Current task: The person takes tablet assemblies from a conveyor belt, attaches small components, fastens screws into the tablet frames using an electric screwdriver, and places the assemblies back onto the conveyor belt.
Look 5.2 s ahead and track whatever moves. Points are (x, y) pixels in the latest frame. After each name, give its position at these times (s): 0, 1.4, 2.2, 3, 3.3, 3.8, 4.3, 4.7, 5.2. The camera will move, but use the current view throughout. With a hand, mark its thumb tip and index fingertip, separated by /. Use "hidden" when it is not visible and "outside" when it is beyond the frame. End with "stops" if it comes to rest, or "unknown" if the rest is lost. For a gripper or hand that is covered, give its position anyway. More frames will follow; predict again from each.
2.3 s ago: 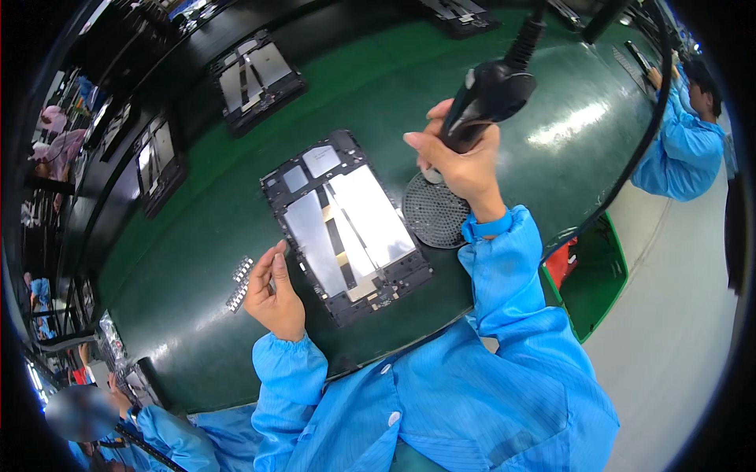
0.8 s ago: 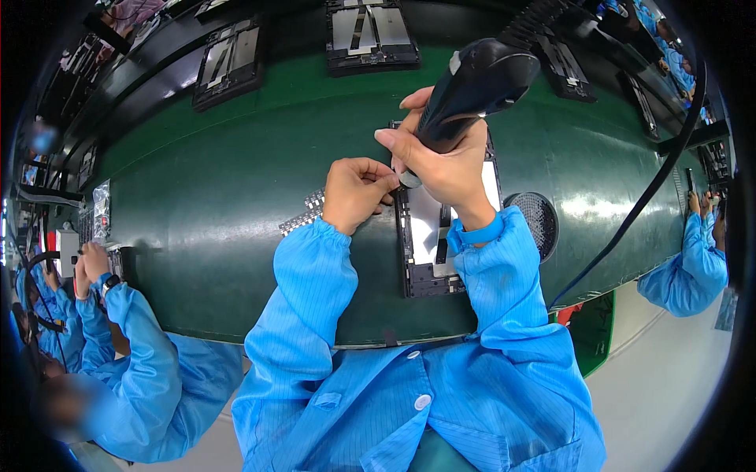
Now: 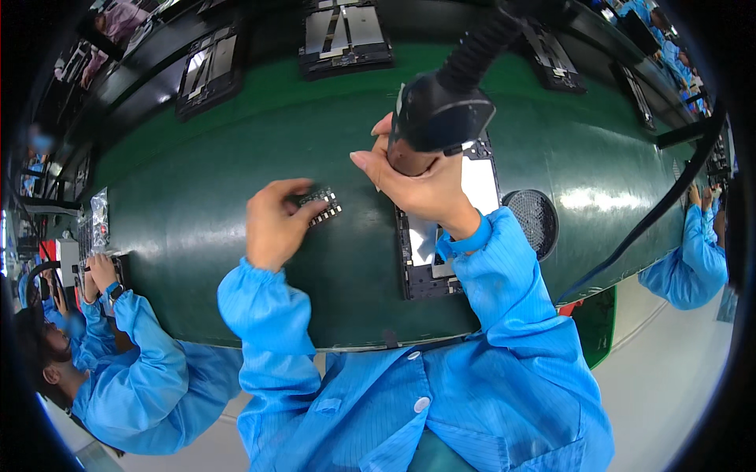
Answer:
black electric screwdriver: (432, 124) (584, 157) (443, 84) (433, 91) (468, 99) (616, 168) (605, 165) (605, 158) (608, 156)
black tablet assembly with silver panel: (449, 215) (449, 215) (449, 215) (449, 215) (447, 205) (467, 35) stops
black tablet assembly with silver panel: (209, 71) (209, 71) (209, 71) (209, 71) (209, 71) (209, 71) (242, 48) (257, 79) (452, 198)
strip of small metal clips: (317, 206) (334, 215) (326, 203) (317, 209) stops
left hand: (322, 206)/(312, 188) (375, 235)/(376, 229) (323, 210)/(319, 203) (365, 252)/(373, 238) (438, 295)/(441, 271) (320, 70)/(321, 51) (224, 85)/(227, 57) (222, 99)/(221, 68) (454, 299)/(478, 263)
right hand: (357, 159)/(372, 128) (532, 153)/(549, 143) (367, 128)/(385, 99) (360, 138)/(374, 118) (386, 136)/(405, 105) (559, 158)/(581, 144) (557, 157)/(574, 145) (561, 153)/(574, 145) (570, 154)/(583, 141)

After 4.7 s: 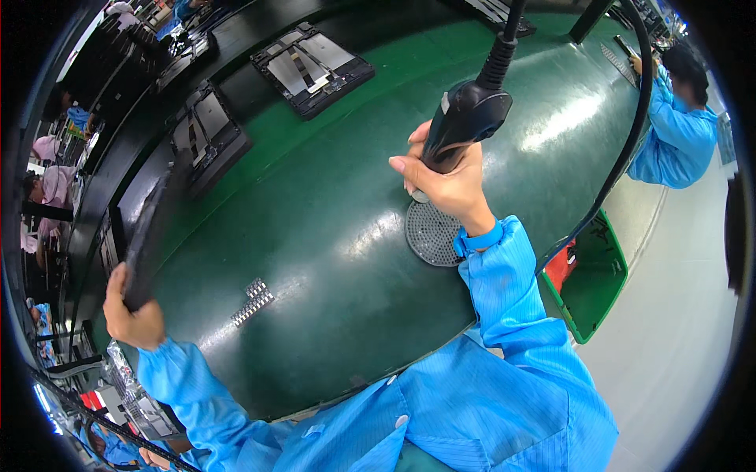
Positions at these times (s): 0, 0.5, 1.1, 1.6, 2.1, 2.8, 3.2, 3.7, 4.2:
black electric screwdriver: (461, 127) (466, 120) (410, 147) (275, 191) (262, 190) (251, 220) (234, 232) (524, 139) (490, 128)
black tablet assembly with silver panel: (154, 236) (331, 257) (352, 254) stops
strip of small metal clips: (253, 303) (253, 303) (273, 290) (234, 328) (234, 328) (234, 328) (272, 298) (286, 296) (283, 297)
left hand: (134, 278)/(119, 263) (370, 346)/(363, 315) (283, 285)/(279, 275) (297, 253)/(295, 251) (298, 248)/(297, 252) (256, 260)/(260, 257) (280, 282)/(265, 272) (282, 295)/(267, 283) (283, 299)/(265, 285)
right hand: (396, 163)/(411, 142) (411, 154)/(423, 127) (327, 222)/(332, 176) (243, 266)/(234, 231) (236, 257)/(229, 226) (234, 280)/(225, 257) (230, 277)/(229, 243) (445, 173)/(464, 145) (425, 163)/(440, 142)

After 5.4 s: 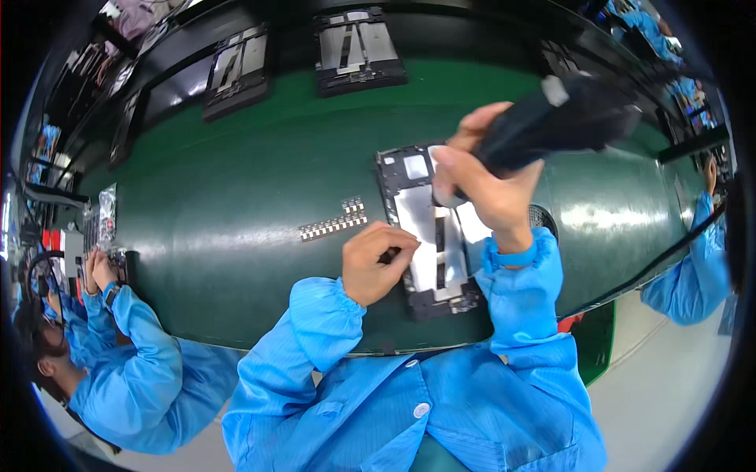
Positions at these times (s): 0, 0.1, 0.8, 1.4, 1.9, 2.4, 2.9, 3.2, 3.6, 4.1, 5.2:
black electric screwdriver: (537, 127) (468, 109) (450, 124) (507, 155) (534, 219) (498, 184) (486, 162) (499, 156) (589, 152) (603, 166) (610, 181)
black tablet assembly with silver panel: (358, 53) (358, 53) (358, 53) (358, 53) (358, 53) (317, 45) (306, 38) (342, 75) (470, 219) (478, 236) (465, 236)
black tablet assembly with silver panel: (430, 230) (427, 234) (428, 233) (424, 229) (457, 93) (446, 48) stops
left hand: (415, 249)/(412, 244) (393, 247)/(390, 243) (316, 209)/(314, 201) (436, 315)/(436, 288) (428, 163)/(429, 135) (291, 104)/(297, 72) (257, 66)/(259, 47) (257, 117)/(260, 87) (420, 294)/(439, 268) (461, 266)/(460, 223) (452, 259)/(455, 253)
right hand: (435, 153)/(460, 123) (376, 159)/(396, 124) (368, 177)/(385, 146) (405, 169)/(432, 136) (471, 220)/(500, 198) (504, 205)/(480, 180) (495, 184)/(468, 168) (512, 171)/(482, 170) (601, 160)/(569, 162) (617, 174)/(583, 158) (617, 194)/(591, 168)

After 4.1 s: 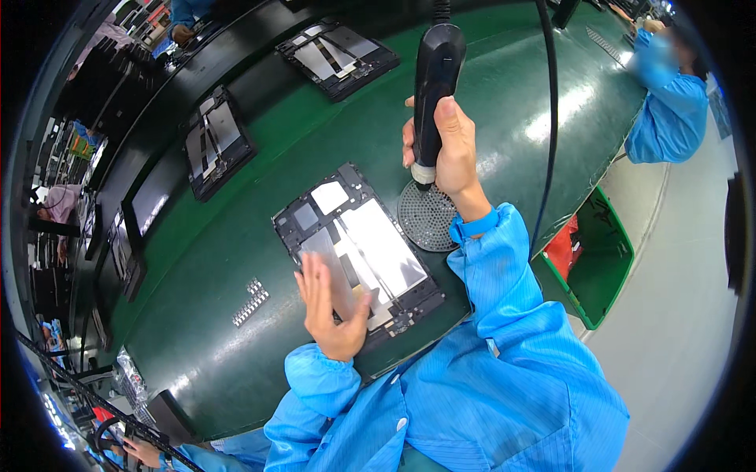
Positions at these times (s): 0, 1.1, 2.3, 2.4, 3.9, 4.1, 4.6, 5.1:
black electric screwdriver: (433, 100) (456, 108) (470, 123) (462, 125) (368, 173) (369, 173) (351, 181) (291, 185)
left hand: (358, 291)/(322, 262) (347, 290)/(342, 285) (310, 269)/(308, 266) (306, 274)/(303, 268) (356, 275)/(349, 263) (357, 274)/(350, 264) (295, 266)/(291, 264) (311, 259)/(308, 259)
right hand: (451, 97)/(412, 108) (468, 117)/(429, 110) (501, 139)/(431, 107) (497, 139)/(413, 110) (414, 191)/(305, 176) (418, 190)/(304, 174) (404, 201)/(291, 186) (254, 263)/(249, 219)

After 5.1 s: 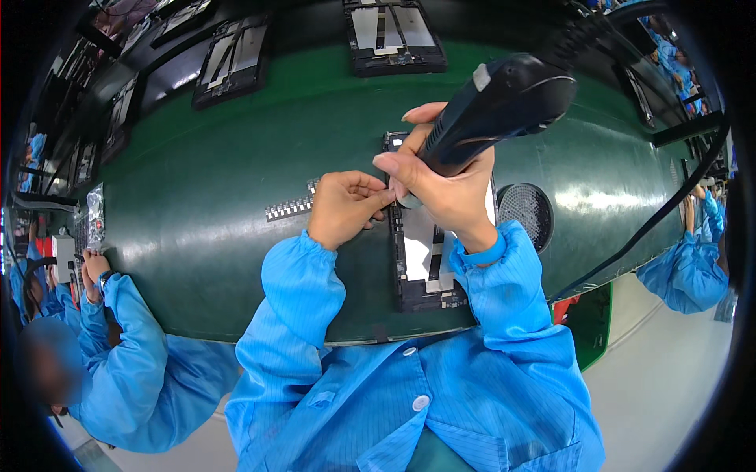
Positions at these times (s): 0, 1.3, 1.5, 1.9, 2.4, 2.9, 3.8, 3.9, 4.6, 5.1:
black electric screwdriver: (487, 118) (529, 144) (610, 157) (612, 172) (595, 161) (595, 167) (468, 104) (470, 105) (486, 107) (468, 105)
left hand: (392, 193)/(383, 192) (396, 194)/(388, 196) (395, 197)/(384, 196) (384, 203)/(373, 195) (378, 203)/(372, 194) (378, 189)/(378, 190) (389, 192)/(388, 187) (391, 195)/(389, 184) (393, 202)/(392, 189) (373, 197)/(374, 186)
right hand: (382, 161)/(407, 115) (430, 151)/(477, 76) (559, 145)/(585, 99) (565, 157)/(583, 151) (542, 149)/(559, 145) (543, 154)/(565, 144) (379, 136)/(397, 109) (380, 136)/(399, 108) (385, 140)/(407, 103) (380, 141)/(400, 108)

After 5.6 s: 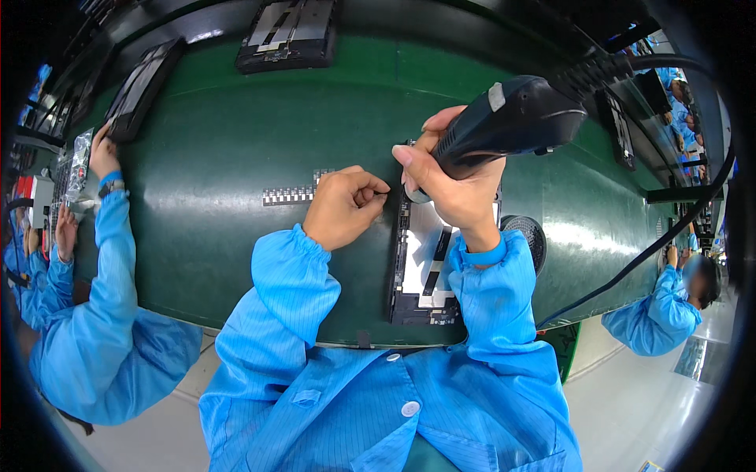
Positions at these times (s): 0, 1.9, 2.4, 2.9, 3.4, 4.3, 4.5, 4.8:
black electric screwdriver: (496, 130) (505, 163) (583, 183) (601, 218) (556, 233) (532, 228) (525, 223) (514, 202)
black tablet assembly with silver panel: (439, 234) (439, 234) (439, 234) (439, 234) (445, 174) (388, 15) stops
black tablet assembly with silver panel: (288, 33) (288, 33) (288, 33) (288, 33) (288, 33) (288, 33) (219, 12) (233, 4)
left hand: (380, 201)/(382, 190) (378, 203)/(383, 190) (389, 190)/(380, 181) (382, 232)/(382, 221) (412, 250)/(424, 224) (223, 95)/(229, 69) (183, 90)/(191, 62) (174, 75)/(182, 55)
right hand: (402, 152)/(428, 123) (393, 177)/(425, 148) (494, 169)/(524, 130) (556, 208)/(576, 168) (504, 247)/(524, 209) (488, 233)/(514, 203) (475, 226)/(501, 206) (473, 211)/(496, 191)

